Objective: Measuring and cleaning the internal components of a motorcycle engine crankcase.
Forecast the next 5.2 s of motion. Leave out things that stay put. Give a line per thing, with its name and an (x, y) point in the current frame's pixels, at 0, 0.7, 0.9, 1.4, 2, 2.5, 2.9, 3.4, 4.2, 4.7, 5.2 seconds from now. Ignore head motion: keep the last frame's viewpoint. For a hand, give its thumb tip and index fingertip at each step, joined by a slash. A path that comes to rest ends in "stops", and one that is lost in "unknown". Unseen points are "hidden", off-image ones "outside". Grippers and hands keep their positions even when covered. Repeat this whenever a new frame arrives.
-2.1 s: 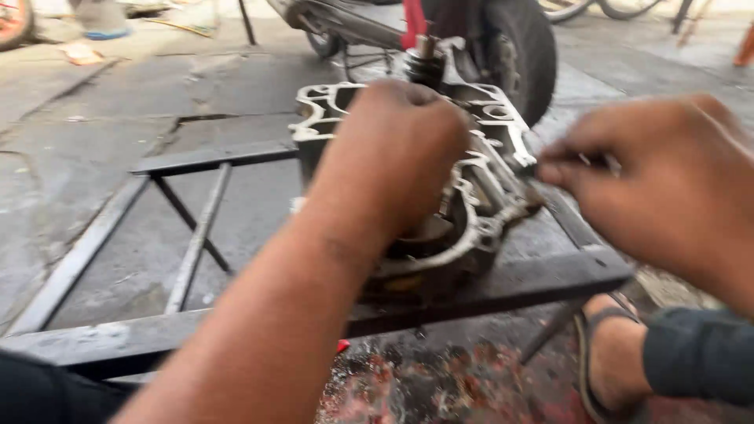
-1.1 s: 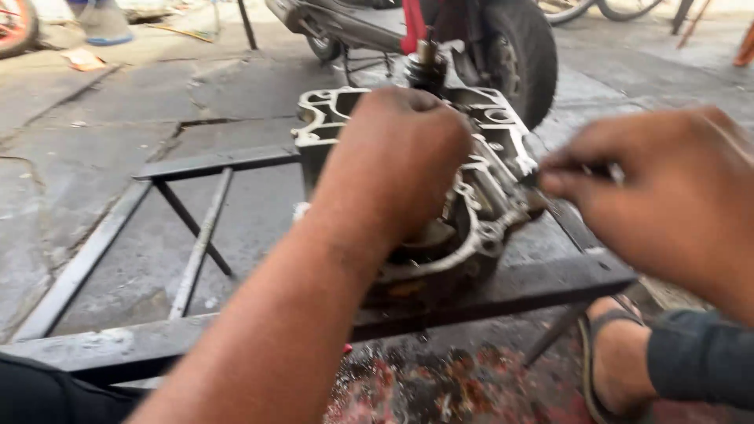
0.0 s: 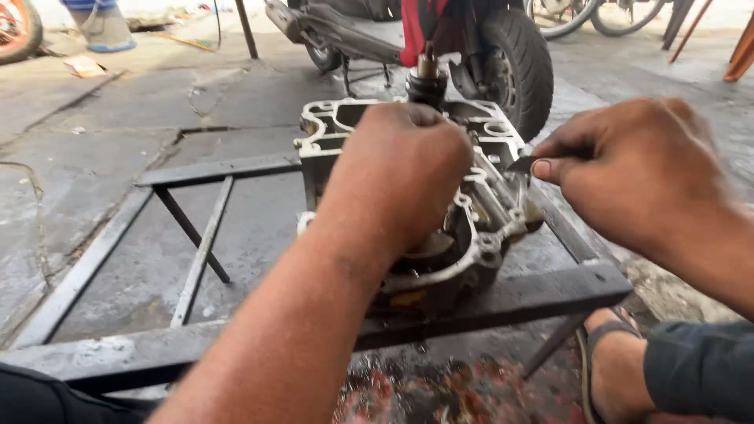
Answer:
metal snap-off utility knife: (522, 165) (527, 174) (536, 185) (543, 168) (545, 180) (540, 181) (538, 165) (519, 199) (544, 204) (545, 210) (542, 214)
left hand: (445, 160)/(455, 164) (448, 154)/(463, 154) (447, 149)/(456, 153) (445, 149)/(461, 168) (447, 151)/(461, 177) (448, 155)/(464, 173) (448, 157)/(461, 181) (443, 150)/(456, 165) (453, 152)/(467, 164) (448, 149)/(463, 156) (445, 150)/(456, 153)
right hand: (543, 176)/(547, 167) (551, 178)/(550, 167) (558, 180)/(559, 171) (570, 173)/(568, 167) (566, 186)/(560, 175) (560, 184)/(551, 172) (560, 179)/(547, 168) (543, 207)/(537, 199) (558, 212)/(550, 207) (560, 207)/(548, 196) (559, 209)/(547, 196)

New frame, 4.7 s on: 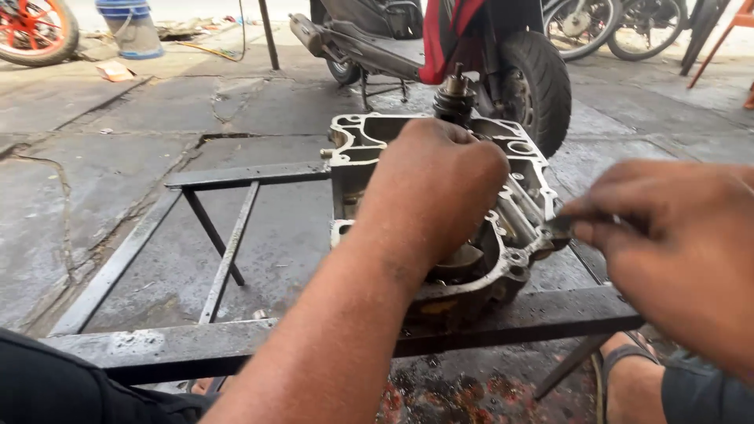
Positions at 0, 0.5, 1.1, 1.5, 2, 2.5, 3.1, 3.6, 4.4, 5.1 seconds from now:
metal snap-off utility knife: (560, 224) (556, 228) (560, 209) (548, 203) (540, 219) (652, 253) (573, 221) (565, 239) (651, 257) (633, 277)
left hand: (469, 161)/(482, 167) (466, 161)/(475, 164) (467, 157)/(471, 164) (463, 158)/(473, 172) (467, 163)/(477, 176) (473, 164)/(480, 187) (471, 166)/(474, 193) (469, 170)/(474, 197) (374, 21)/(407, 55) (308, 17)/(351, 49)
right hand: (575, 221)/(563, 210) (574, 223)/(561, 210) (572, 228)/(557, 215) (564, 226)/(551, 211) (561, 228)/(552, 216) (587, 230)/(589, 223) (585, 231)/(588, 221) (586, 238)/(586, 226) (592, 172)/(581, 150) (533, 159)/(513, 130)

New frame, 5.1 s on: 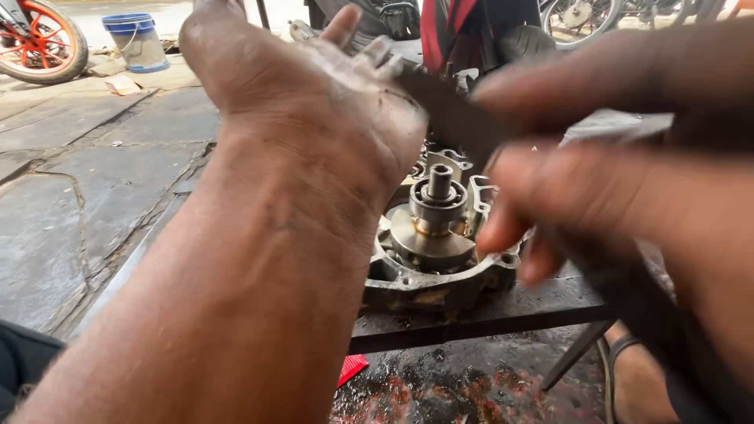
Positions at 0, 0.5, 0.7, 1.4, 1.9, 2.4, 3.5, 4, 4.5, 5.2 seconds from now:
metal snap-off utility knife: (595, 259) (584, 256) (638, 248) (542, 274) (542, 281) (506, 311) (563, 341) (591, 256) (565, 235) (523, 201)
left hand: (283, 26)/(330, 54) (293, 153)/(316, 156) (293, 156)/(315, 158) (300, 153)/(319, 157) (299, 152)/(316, 157) (302, 155)/(317, 161) (301, 70)/(322, 91) (285, 25)/(314, 56) (248, 12)/(294, 55) (364, 66)/(384, 89)
right hand: (494, 150)/(475, 123) (521, 122)/(506, 148) (569, 121)/(555, 137) (478, 126)/(449, 90) (489, 137)/(472, 108) (472, 161)/(468, 144) (553, 296)/(545, 285) (610, 272)/(585, 250) unknown

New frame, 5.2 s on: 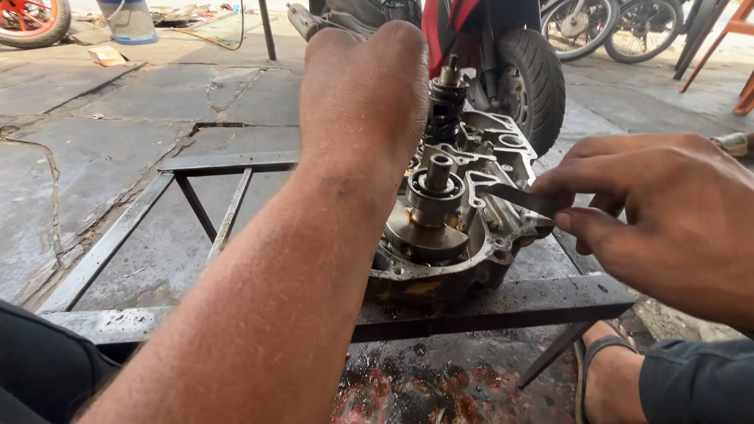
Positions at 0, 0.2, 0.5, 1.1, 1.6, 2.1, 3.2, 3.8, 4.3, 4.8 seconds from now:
metal snap-off utility knife: (533, 201) (523, 191) (537, 199) (465, 186) (492, 177) (475, 159) (491, 175) (498, 182) (477, 170) (490, 189)
left hand: (395, 50)/(410, 76) (397, 82)/(410, 109) (414, 82)/(422, 107) (411, 112)/(414, 143) (418, 117)/(409, 133) (423, 139)/(408, 140) (429, 136)/(403, 137) (435, 138)/(408, 138) (437, 137)/(412, 137) (437, 134)/(415, 137)
right hand: (564, 218)/(552, 198) (555, 213)/(559, 210) (552, 227)/(538, 206) (502, 193)/(494, 186) (515, 186)/(499, 171) (501, 173)/(496, 168) (511, 175)/(489, 167) (518, 181)/(503, 172) (493, 176)/(487, 167) (505, 179)/(488, 169)

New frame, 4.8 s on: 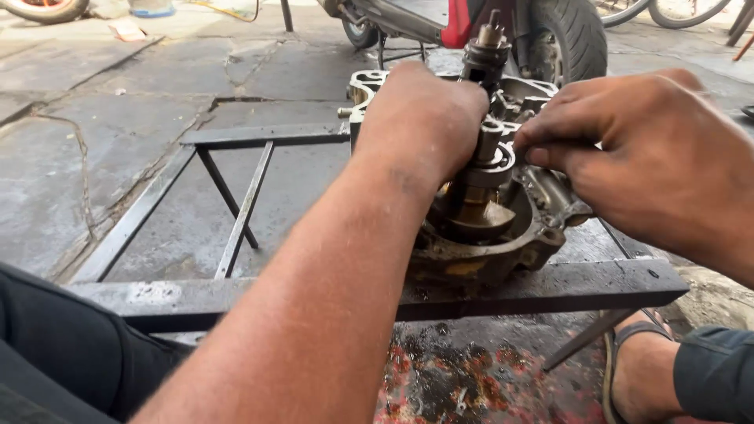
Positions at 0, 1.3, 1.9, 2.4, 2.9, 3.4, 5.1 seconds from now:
metal snap-off utility knife: (521, 154) (518, 134) (513, 123) (524, 125) (535, 142) (635, 167) (609, 80)
left hand: (464, 94)/(438, 100) (465, 93)/(440, 103) (459, 85)/(430, 94) (466, 88)/(438, 97) (464, 87)/(450, 104) (437, 73)/(428, 107) outside
right hand: (538, 144)/(519, 133) (533, 149)/(521, 137) (534, 115)/(520, 114) (539, 128)/(517, 129) (534, 142)/(518, 137) (539, 100)/(535, 90) (491, 119)/(470, 122)

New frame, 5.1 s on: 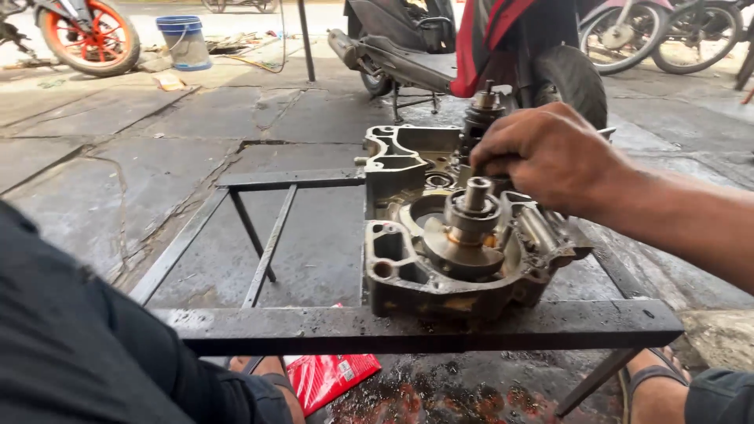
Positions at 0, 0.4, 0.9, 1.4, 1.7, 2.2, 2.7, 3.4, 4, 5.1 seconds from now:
metal snap-off utility knife: (604, 134) (657, 148) (648, 133) (636, 142) (654, 155) (667, 214) (690, 219) (695, 214) (697, 200) (671, 197)
left hand: (391, 20)/(404, 27) (519, 134)/(488, 137) (520, 168)/(512, 186) (504, 165)/(496, 178) (490, 151)/(488, 174) (493, 147)/(484, 170) (490, 144)/(497, 170) (499, 150)/(501, 176) (495, 149)/(497, 173) (638, 111)/(612, 130)
right hand: (498, 163)/(479, 166) (525, 150)/(506, 152) (517, 162)/(505, 162) (501, 153)/(501, 155) (510, 158)/(496, 160) (547, 152)/(540, 147) (525, 163)/(519, 166) (522, 163)/(519, 169) (520, 170)/(518, 170) (653, 32)/(648, 49)

